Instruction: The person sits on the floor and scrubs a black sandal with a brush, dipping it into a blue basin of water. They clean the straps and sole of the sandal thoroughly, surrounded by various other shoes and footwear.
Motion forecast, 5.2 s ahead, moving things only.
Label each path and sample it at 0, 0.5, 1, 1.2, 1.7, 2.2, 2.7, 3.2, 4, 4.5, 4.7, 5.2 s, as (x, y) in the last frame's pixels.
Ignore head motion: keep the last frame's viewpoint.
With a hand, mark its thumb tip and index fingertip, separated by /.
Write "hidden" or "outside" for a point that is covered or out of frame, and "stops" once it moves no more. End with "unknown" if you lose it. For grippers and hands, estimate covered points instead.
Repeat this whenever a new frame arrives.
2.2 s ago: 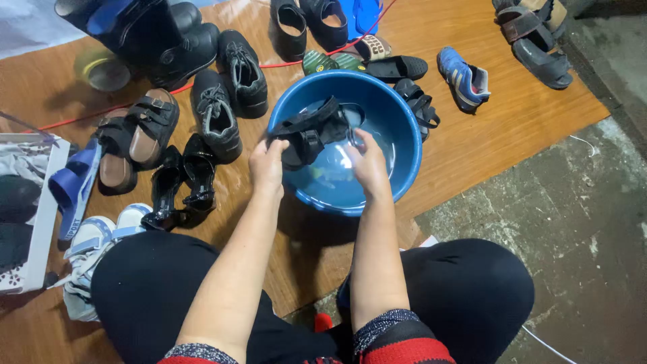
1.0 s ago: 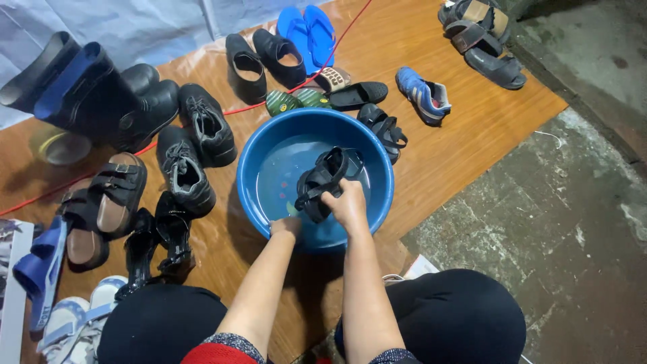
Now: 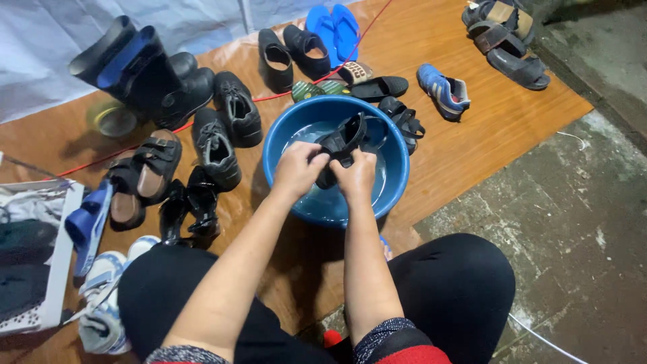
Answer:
black strappy sandal: (339, 148) (334, 145) (332, 138) (332, 137) (308, 135) (295, 140) (291, 137) (299, 138) (289, 134) (282, 139) (285, 140) (288, 146)
dark toothbrush: (361, 132) (359, 131) (355, 133) (351, 129) (333, 138) (346, 139) (356, 139) (316, 153) (343, 150) (330, 158) (321, 165) (323, 163)
left hand: (326, 154)/(321, 148) (315, 174)/(310, 155) (318, 162)/(314, 156) (312, 159)/(313, 149) (280, 139)/(283, 140) (268, 143)/(267, 146) (273, 138)/(269, 139) (277, 140)/(270, 139) (264, 135)/(262, 134) (259, 140)/(256, 136) (261, 139)/(259, 137) (267, 143)/(264, 141)
right hand: (332, 164)/(347, 158) (328, 163)/(345, 157) (323, 162)/(338, 157) (321, 159)/(334, 153) (347, 168)/(333, 152) (357, 187)/(356, 175) (355, 168)/(356, 154) (329, 170)/(323, 157) (351, 170)/(349, 154) (339, 178)/(338, 165) (327, 178)/(326, 164) (328, 177)/(328, 165)

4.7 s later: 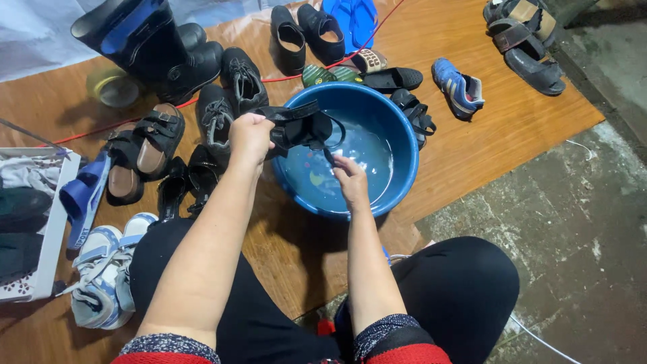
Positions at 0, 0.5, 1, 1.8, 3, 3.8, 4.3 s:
dark toothbrush: (329, 155) (331, 153) (341, 148) (345, 149) (342, 151) (346, 150) (324, 166)
left hand: (270, 123)/(268, 120) (276, 128)/(272, 125) (276, 129)/(274, 127) (276, 129)/(273, 126) (272, 128)/(272, 126) (270, 126)/(271, 127) (278, 129)/(278, 128)
right hand: (333, 169)/(334, 155) (335, 168)/(336, 155) (346, 167)/(347, 153) (348, 170)/(350, 155) (346, 170)/(346, 157) (348, 168)/(352, 154) (327, 174)/(325, 163)

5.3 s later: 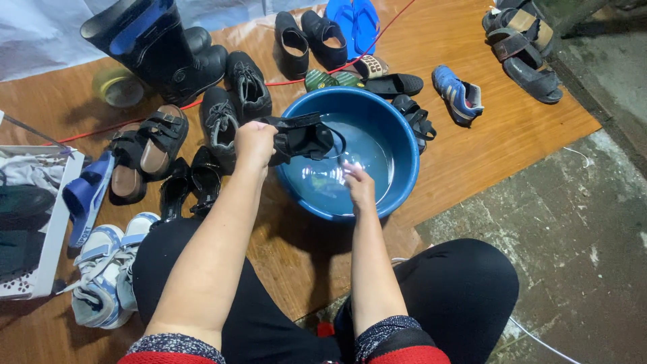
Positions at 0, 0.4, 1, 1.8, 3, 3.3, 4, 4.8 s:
black strappy sandal: (297, 138) (297, 141) (300, 129) (308, 133) (335, 150) (329, 145) (310, 141) (300, 129)
dark toothbrush: (340, 159) (334, 192) (314, 142) (318, 142) (377, 131) (361, 128) (364, 167) (316, 145)
left hand: (275, 131)/(275, 132) (275, 128)/(275, 132) (275, 133)/(277, 125) (283, 136)/(283, 128) (320, 169)/(325, 145) (330, 159)/(320, 147) (299, 147)/(298, 145) (287, 135)/(286, 137)
right hand: (344, 177)/(345, 164) (350, 198)/(346, 198) (328, 159)/(320, 142) (328, 161)/(321, 145) (351, 145)/(356, 156) (337, 147)/(345, 160) (368, 179)/(368, 168) (326, 160)/(324, 147)

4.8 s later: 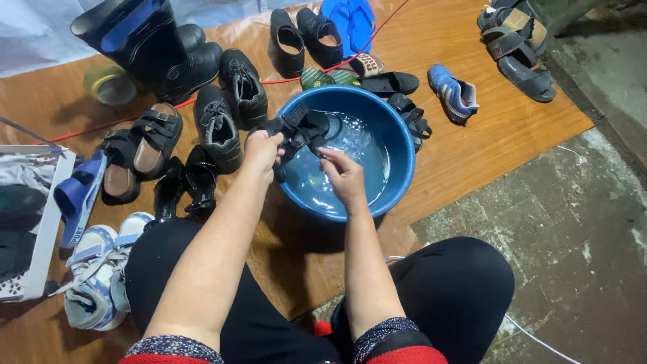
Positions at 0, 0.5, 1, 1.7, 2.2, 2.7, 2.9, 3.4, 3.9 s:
black strappy sandal: (296, 129) (308, 127) (306, 113) (306, 110) (300, 111) (296, 106) (291, 100) (296, 95) (294, 100)
dark toothbrush: (312, 146) (336, 127) (337, 122) (345, 124) (343, 122) (343, 120) (360, 124) (348, 129) (348, 119)
left hand: (283, 136)/(282, 137) (289, 133)/(290, 132) (286, 128)/(285, 124) (287, 132)/(287, 122) (290, 131)/(288, 123) (287, 128)/(284, 119) stops
right hand: (322, 160)/(321, 148) (345, 151)/(346, 140) (346, 147)/(347, 135) (351, 149)/(351, 138) (351, 148)/(351, 137) (349, 148)/(349, 137) (368, 149)/(367, 141) (352, 149)/(349, 140) (355, 149)/(354, 136)

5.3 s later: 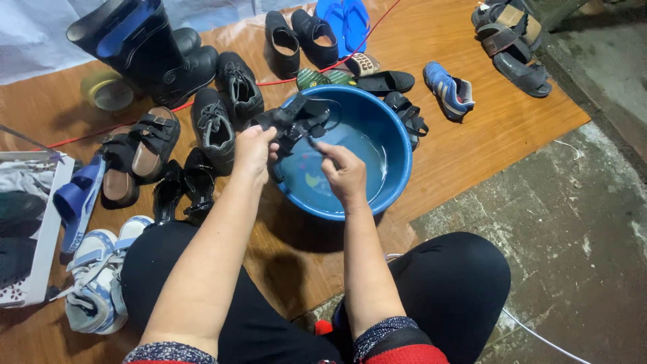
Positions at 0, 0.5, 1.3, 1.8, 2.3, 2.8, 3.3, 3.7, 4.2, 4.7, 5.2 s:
black strappy sandal: (288, 123) (292, 123) (293, 122) (292, 121) (292, 125) (300, 125) (300, 119) (302, 125) (310, 145) (317, 150) (316, 147)
dark toothbrush: (307, 139) (322, 137) (310, 142) (301, 145) (309, 139) (325, 131) (324, 133) (325, 134) (325, 118) (325, 131) (322, 128)
left hand: (275, 130)/(271, 129) (279, 136)/(278, 131) (284, 139)/(284, 132) (280, 140)/(283, 131) (280, 142)/(282, 133) (289, 145)/(287, 136) (292, 142)/(288, 127) (290, 147)/(289, 132) (302, 160)/(304, 146) (307, 166)/(312, 155) (322, 174)/(322, 145)
right hand: (324, 157)/(316, 146) (335, 155)/(329, 143) (328, 162)/(323, 150) (325, 164)/(318, 152) (327, 159)/(322, 148) (335, 151)/(331, 137) (339, 154)/(335, 140) (339, 153)/(335, 142) (334, 159)/(336, 128) (324, 154)/(323, 141) (331, 156)/(336, 162)

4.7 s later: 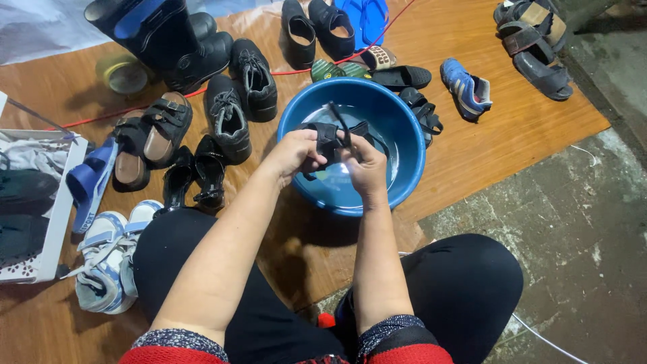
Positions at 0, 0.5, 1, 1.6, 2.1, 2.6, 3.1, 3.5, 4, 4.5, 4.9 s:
black strappy sandal: (332, 143) (331, 139) (335, 153) (323, 128) (321, 127) (318, 130) (301, 109) (299, 116) (311, 121) (295, 104) (291, 104)
dark toothbrush: (342, 123) (338, 120) (338, 114) (322, 142) (327, 141) (334, 119) (342, 131) (326, 132) (313, 138) (328, 138) (324, 134)
left hand: (321, 158)/(326, 147) (335, 167)/(337, 137) (325, 160)/(329, 145) (303, 134)/(307, 122) (303, 134)/(313, 124) (304, 136)/(305, 124) (291, 121)/(291, 112) (304, 120)/(289, 118) (322, 131)/(308, 126) (307, 113)/(291, 100) (309, 119)/(290, 98)
right hand: (339, 146)/(339, 133) (345, 149)/(350, 155) (341, 143)/(357, 121) (343, 165)/(338, 146) (341, 160)/(335, 144) (344, 148)/(343, 131) (355, 152)/(350, 149) (339, 153)/(335, 150) (332, 158)/(325, 152) (344, 157)/(338, 150) (342, 156)/(333, 151)

